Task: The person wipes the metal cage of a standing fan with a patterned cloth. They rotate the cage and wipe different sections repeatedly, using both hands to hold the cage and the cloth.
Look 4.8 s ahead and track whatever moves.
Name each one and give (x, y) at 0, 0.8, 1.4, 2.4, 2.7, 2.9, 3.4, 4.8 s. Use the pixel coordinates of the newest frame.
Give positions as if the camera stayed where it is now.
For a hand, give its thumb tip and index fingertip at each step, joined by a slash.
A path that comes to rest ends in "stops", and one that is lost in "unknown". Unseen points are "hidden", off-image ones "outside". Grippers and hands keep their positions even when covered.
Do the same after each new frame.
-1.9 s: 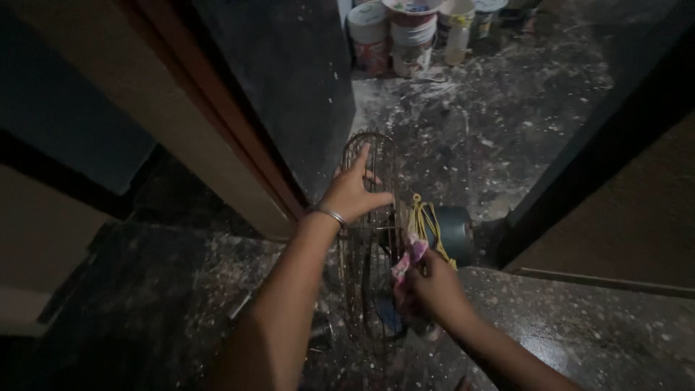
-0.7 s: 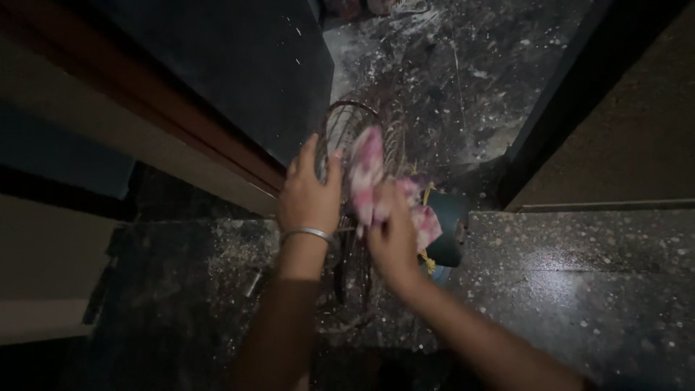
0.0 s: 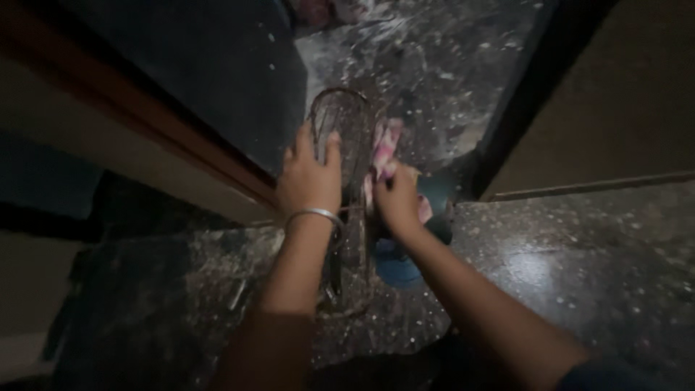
standing fan with metal cage: (364, 206) (348, 218) (371, 210) (369, 202) (368, 204) (369, 205) (366, 206) (342, 228)
pink and purple patterned cloth: (391, 163) (408, 212) (412, 192) (407, 191) (412, 191) (413, 199) (423, 195) (397, 287)
left hand: (334, 137)/(305, 124) (326, 137)/(296, 125) (334, 126)/(309, 116) (330, 124)/(308, 126) (326, 128)/(304, 130) (325, 125)/(301, 126) (327, 131)/(305, 132) (321, 139)/(299, 142)
right hand: (378, 182)/(382, 172) (415, 195)/(421, 173) (431, 166)/(436, 154) (427, 175)/(433, 157) (423, 227)/(431, 191) (423, 238)/(430, 202) (438, 163)/(442, 166) (403, 260)/(406, 239)

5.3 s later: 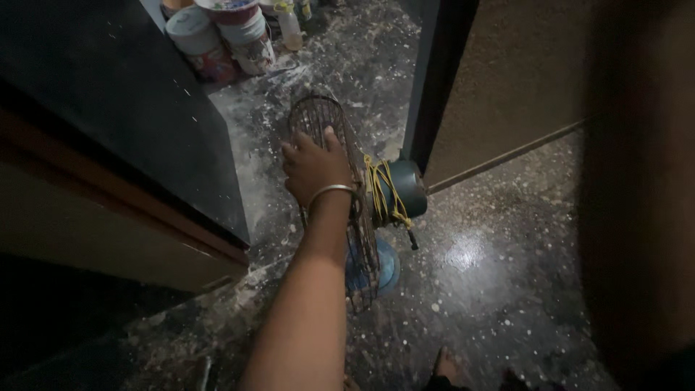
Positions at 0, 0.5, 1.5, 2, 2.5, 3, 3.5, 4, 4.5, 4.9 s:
pink and purple patterned cloth: (406, 225) (406, 182) (412, 229) (415, 251) (544, 31) (400, 102) (411, 238) outside (415, 76) (409, 246)
left hand: (329, 130)/(296, 135) (329, 137)/(303, 147) (329, 131)/(300, 138) (329, 128)/(301, 138) (332, 133)/(309, 146) stops
right hand: (471, 63)/(474, 54) (418, 142)/(416, 140) outside (400, 232)/(406, 231) (523, 51)/(499, 59) (459, 66)/(446, 66) (415, 162)/(411, 169) outside (456, 61)/(448, 59) (405, 210)/(400, 209)

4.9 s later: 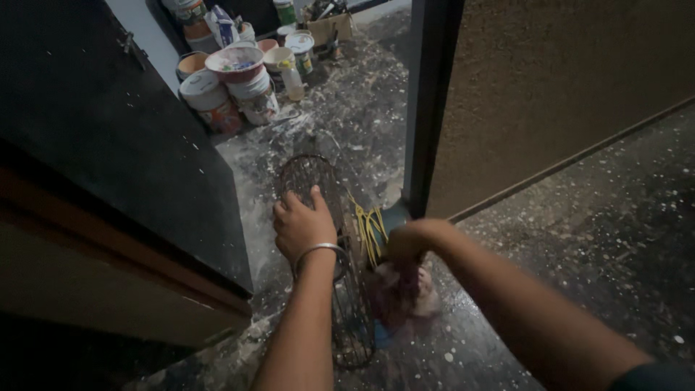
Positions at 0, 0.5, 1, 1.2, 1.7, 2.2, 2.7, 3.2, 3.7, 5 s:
standing fan with metal cage: (352, 254) (351, 250) (351, 238) (349, 237) (352, 245) (346, 258) (340, 249) (343, 237) (341, 231) (341, 254)
pink and purple patterned cloth: (402, 293) (385, 189) (364, 204) (365, 204) (382, 221) (429, 283) (385, 240) (387, 217) (412, 219) (417, 171)
right hand: (396, 256)/(392, 254) (406, 181)/(403, 180) (375, 217)/(374, 201) (371, 211)/(373, 199) (400, 245)/(394, 227) (447, 265)/(444, 272) (385, 233)/(392, 211) (392, 211)/(395, 221) (403, 215)/(402, 221) (436, 132)/(397, 155)

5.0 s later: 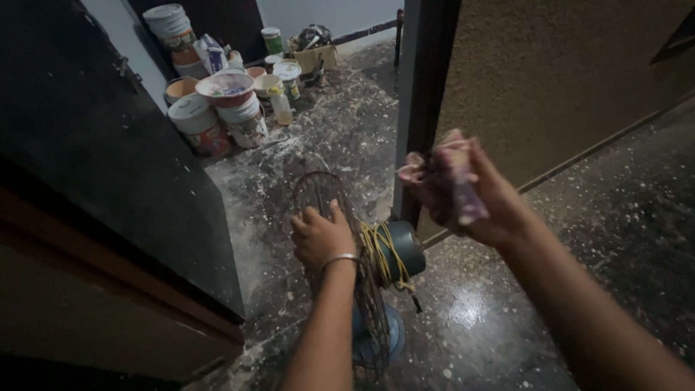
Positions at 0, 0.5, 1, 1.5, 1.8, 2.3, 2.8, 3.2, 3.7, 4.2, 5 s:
standing fan with metal cage: (361, 266) (361, 267) (358, 265) (360, 270) (352, 267) (371, 267) (374, 253) (372, 258) (403, 256) (457, 238) (328, 276)
pink and purple patterned cloth: (445, 182) (311, 189) (305, 178) (309, 187) (304, 184) (377, 174) (404, 182) (348, 208) (413, 193) (498, 177) (263, 233)
left hand: (334, 203)/(314, 216) (332, 218)/(311, 204) (309, 212)/(305, 208) (332, 221)/(301, 212) (341, 249)/(295, 231) (348, 249)/(337, 204) (332, 218)/(339, 183) (329, 226)/(319, 200) (386, 207)/(387, 184) (454, 182)/(465, 159) (270, 279)/(242, 264)
right hand: (464, 147)/(424, 169) (312, 193)/(305, 179) (300, 175)/(306, 174) (308, 195)/(305, 184) (306, 201)/(300, 182) (369, 185)/(373, 170) (392, 169)/(404, 155) (337, 196)/(342, 185) (406, 179)/(407, 174) (498, 162)/(499, 166) (261, 237)/(265, 229)

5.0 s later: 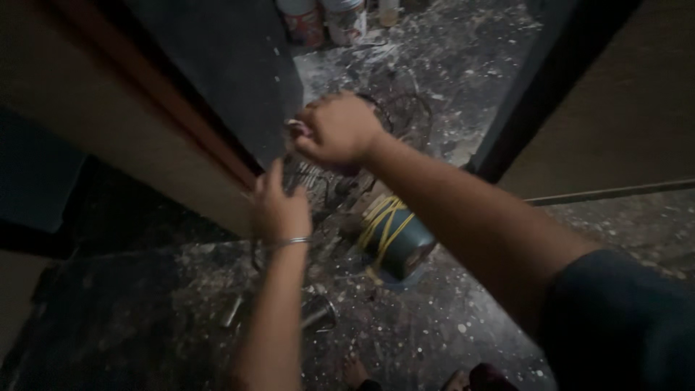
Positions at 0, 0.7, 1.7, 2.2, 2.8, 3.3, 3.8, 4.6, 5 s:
standing fan with metal cage: (361, 206) (402, 184) (405, 151) (382, 141) (411, 142) (441, 147) (439, 136) (405, 134) (430, 142)
pink and purple patterned cloth: (304, 135) (416, 100) (415, 77) (446, 68) (420, 72) (479, 68) (461, 72) (400, 78) (403, 34)
left hand: (301, 187)/(278, 161) (383, 131)/(383, 99) (378, 101)/(388, 74) (386, 98)/(387, 72) (378, 98)/(381, 74) (369, 103)/(371, 75) (373, 106)/(370, 78) (376, 77)/(379, 85) (353, 15)/(389, 17)
right hand: (299, 138)/(309, 131) (409, 86)/(418, 84) (414, 68)/(431, 47) (445, 50)/(454, 53) (420, 66)/(429, 55) (482, 65)/(489, 60) (459, 64)/(468, 50) (424, 68)/(436, 59) outside/(458, 8)

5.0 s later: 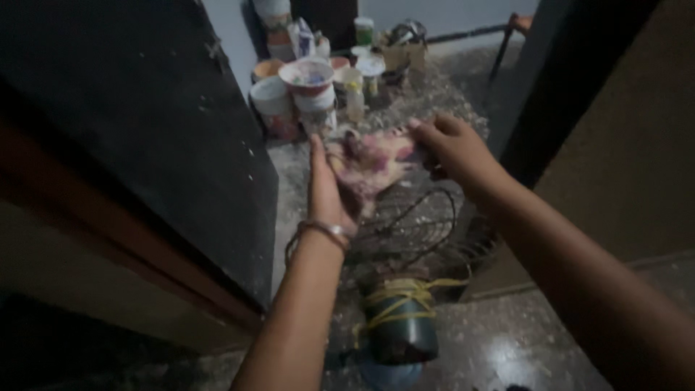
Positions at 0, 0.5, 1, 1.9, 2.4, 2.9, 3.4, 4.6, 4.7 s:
standing fan with metal cage: (393, 272) (393, 272) (393, 272) (393, 272) (393, 272) (393, 272) (393, 272) (424, 259) (421, 259)
pink and purple patterned cloth: (369, 163) (378, 151) (383, 109) (411, 211) (448, 132) (362, 176) (303, 167) (387, 215) (362, 226)
left hand: (320, 146)/(355, 146) (411, 78)/(398, 73) (296, 17)/(300, 28) (417, 186)/(393, 144) (389, 82)/(401, 66) (276, 150)/(293, 136) (375, 92)/(385, 94) (354, 200)/(349, 195) (331, 207)/(325, 205)
right hand: (415, 126)/(418, 140) (400, 129)/(398, 88) (469, 120)/(457, 131) (451, 182)/(450, 176) (515, 115)/(511, 106) (395, 155)/(385, 145) (420, 192)/(411, 193) (477, 163)/(467, 172) (475, 163)/(466, 173)

